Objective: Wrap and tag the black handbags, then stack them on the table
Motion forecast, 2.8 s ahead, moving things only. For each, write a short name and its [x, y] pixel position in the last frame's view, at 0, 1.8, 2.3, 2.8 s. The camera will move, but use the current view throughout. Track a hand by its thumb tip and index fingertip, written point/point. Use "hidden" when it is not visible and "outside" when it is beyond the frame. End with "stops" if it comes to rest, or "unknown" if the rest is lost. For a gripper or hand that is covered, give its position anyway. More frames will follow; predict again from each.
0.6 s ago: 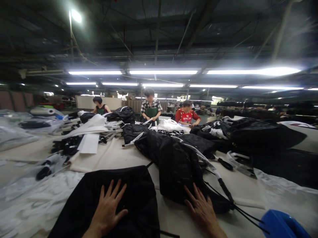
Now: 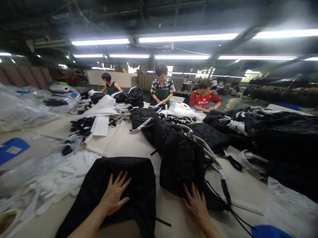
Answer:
black handbag with white-wrapped strap: [115, 195] [115, 195] [116, 191] [117, 186]

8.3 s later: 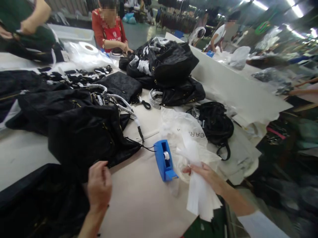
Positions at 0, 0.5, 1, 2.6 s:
blue tape dispenser: [164, 160] [167, 160] [169, 160] [164, 203]
bundle of white wrapping strips: [198, 180] [203, 178] [176, 180] [181, 224]
right hand: [188, 164]/[186, 169] [200, 173]/[191, 175] [176, 161]/[172, 158] [156, 237]/[155, 233]

